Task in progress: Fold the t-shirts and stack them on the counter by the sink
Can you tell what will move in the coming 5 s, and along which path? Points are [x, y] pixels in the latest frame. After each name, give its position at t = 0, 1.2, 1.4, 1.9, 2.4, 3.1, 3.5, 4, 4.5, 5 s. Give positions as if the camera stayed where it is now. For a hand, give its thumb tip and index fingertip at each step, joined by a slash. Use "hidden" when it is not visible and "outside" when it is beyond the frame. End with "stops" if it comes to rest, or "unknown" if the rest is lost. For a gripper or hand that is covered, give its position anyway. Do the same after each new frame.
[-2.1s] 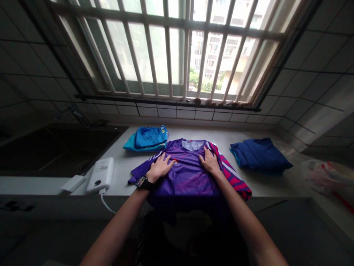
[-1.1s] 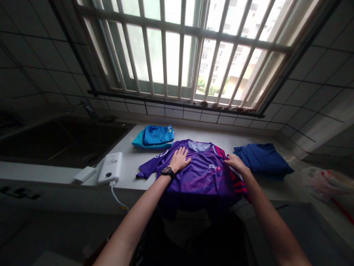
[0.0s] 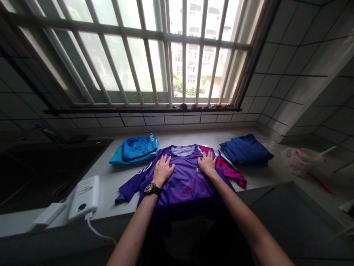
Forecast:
right hand: [199, 159]/[202, 152] [233, 150]/[235, 156] [229, 156]/[232, 154] [213, 160]/[207, 155] [206, 152]/[201, 150] [200, 163]/[197, 158] [200, 163]/[197, 158] [201, 162]/[198, 157] [202, 159]/[197, 158] [202, 159]/[197, 158]

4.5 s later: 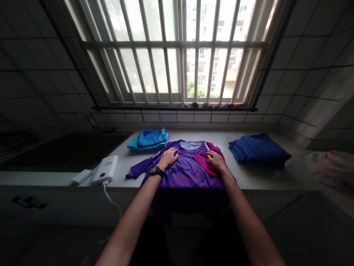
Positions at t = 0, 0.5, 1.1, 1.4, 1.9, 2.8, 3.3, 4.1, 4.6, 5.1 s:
left hand: [177, 154]/[178, 150] [177, 154]/[178, 150] [174, 149]/[175, 148] [152, 160]/[148, 159] [154, 143]/[154, 147] [176, 159]/[179, 155] [176, 160]/[178, 156] [174, 148]/[174, 145] [167, 136]/[170, 134] [162, 173]/[165, 174]
right hand: [208, 155]/[203, 153] [208, 154]/[203, 153] [206, 156]/[202, 154] [207, 156]/[202, 154] [207, 157]/[202, 154] [205, 157]/[201, 155] [200, 149]/[199, 145] [201, 154]/[202, 150] [204, 142]/[204, 140] [213, 173]/[209, 170]

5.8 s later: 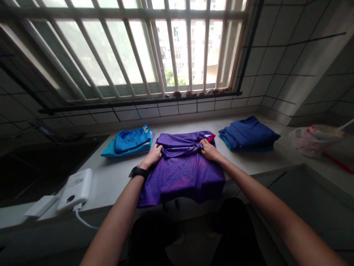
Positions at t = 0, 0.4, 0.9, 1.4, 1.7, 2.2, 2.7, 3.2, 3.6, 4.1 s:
left hand: [160, 152]/[164, 152] [161, 149]/[165, 148] [137, 181]/[143, 179] [162, 171]/[163, 161] [161, 170]/[162, 160] [162, 169]/[158, 159] [162, 170]/[158, 161] [170, 173]/[159, 165] [169, 170]/[161, 160] [169, 170]/[162, 160]
right hand: [201, 148]/[198, 146] [199, 144]/[196, 142] [225, 176]/[222, 178] [204, 169]/[208, 158] [204, 164]/[208, 154] [205, 163]/[208, 155] [206, 163]/[211, 154] [203, 150]/[202, 143] [209, 158]/[207, 149] [203, 190]/[200, 171]

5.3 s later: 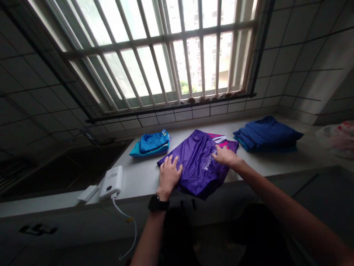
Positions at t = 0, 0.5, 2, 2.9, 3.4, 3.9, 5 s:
purple t-shirt with pink striped sleeve: [197, 161] [196, 164] [202, 170] [193, 163] [192, 174] [190, 172] [194, 167]
left hand: [181, 165]/[178, 158] [184, 173]/[173, 169] [160, 176]/[168, 167] [182, 176]/[176, 169] [183, 176]/[181, 168] [182, 176]/[180, 166] [168, 178]/[179, 172]
right hand: [212, 153]/[216, 146] [215, 155]/[213, 149] [232, 176]/[217, 169] [205, 173]/[201, 162] [203, 167]/[202, 162] [197, 161]/[197, 152] [212, 174]/[206, 176]

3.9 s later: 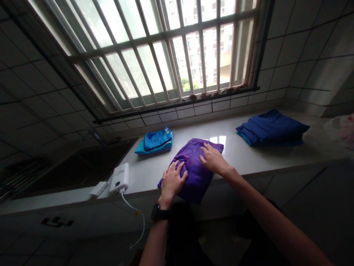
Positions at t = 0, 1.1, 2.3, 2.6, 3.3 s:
purple t-shirt with pink striped sleeve: [193, 167] [195, 162] [173, 125] [162, 137] [158, 139]
left hand: [185, 171]/[184, 162] [172, 174]/[182, 168] [164, 121]/[160, 116] [155, 138]/[148, 135] [199, 163]/[197, 163]
right hand: [200, 157]/[200, 148] [214, 169]/[208, 170] [209, 149]/[208, 142] stops

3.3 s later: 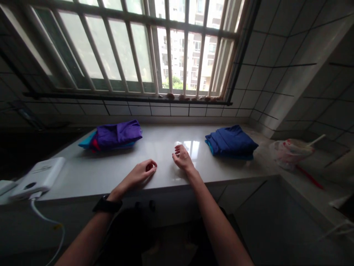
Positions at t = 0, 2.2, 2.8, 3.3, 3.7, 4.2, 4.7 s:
dark blue polo shirt: [232, 140] [173, 167] [176, 169] [172, 173] [169, 176] [179, 179] [177, 180]
left hand: [158, 168]/[156, 168] [154, 162]/[154, 156] [160, 176]/[160, 154] [148, 161]/[151, 159] [148, 158]/[152, 155] [160, 176]/[160, 158] [152, 163]/[155, 165]
right hand: [173, 154]/[174, 149] [183, 119]/[182, 119] [182, 150]/[182, 149] [170, 157]/[179, 154] [167, 175]/[166, 169] [186, 150]/[188, 145] [182, 151]/[189, 140]

